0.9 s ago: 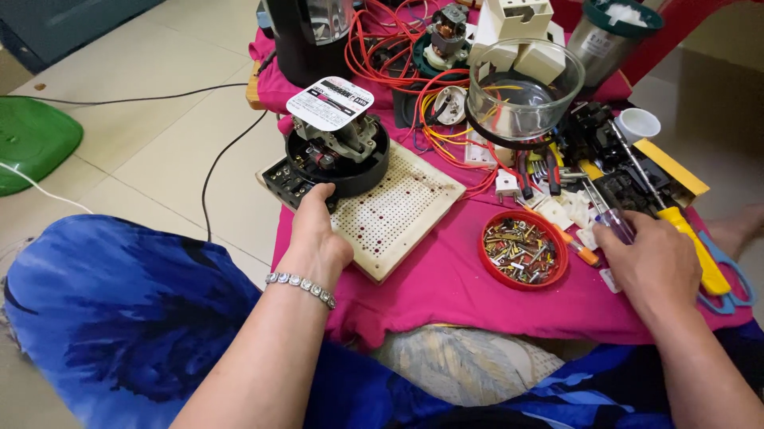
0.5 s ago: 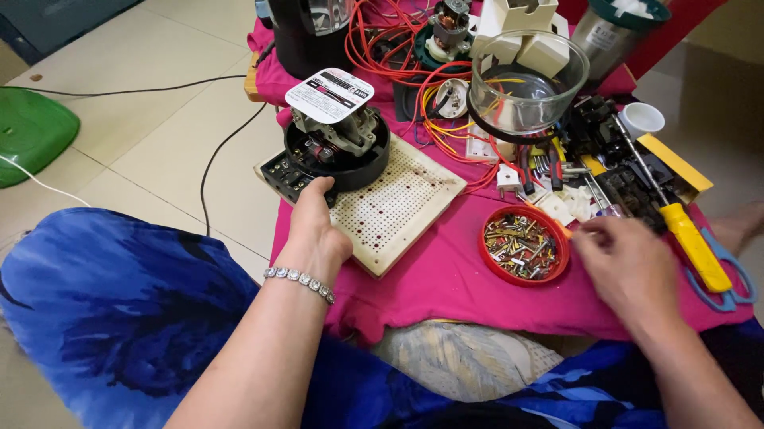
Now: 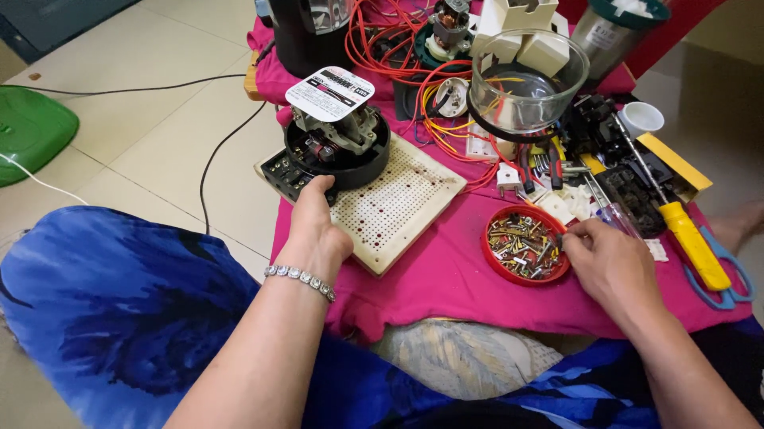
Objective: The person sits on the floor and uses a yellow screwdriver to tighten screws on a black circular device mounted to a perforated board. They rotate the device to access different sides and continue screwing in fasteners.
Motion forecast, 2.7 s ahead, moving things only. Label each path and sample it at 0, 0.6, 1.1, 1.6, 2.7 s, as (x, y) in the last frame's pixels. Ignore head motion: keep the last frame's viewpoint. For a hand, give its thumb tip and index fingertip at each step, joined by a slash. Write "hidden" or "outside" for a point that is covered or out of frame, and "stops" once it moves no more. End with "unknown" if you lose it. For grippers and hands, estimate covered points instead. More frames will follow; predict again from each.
red round lid of screws: (525, 245) (525, 245) (525, 245) (525, 244) (538, 228)
right hand: (570, 240)/(575, 240) (594, 235)/(600, 240) (555, 225)/(558, 227) (564, 237)/(570, 240) (579, 228)/(585, 237)

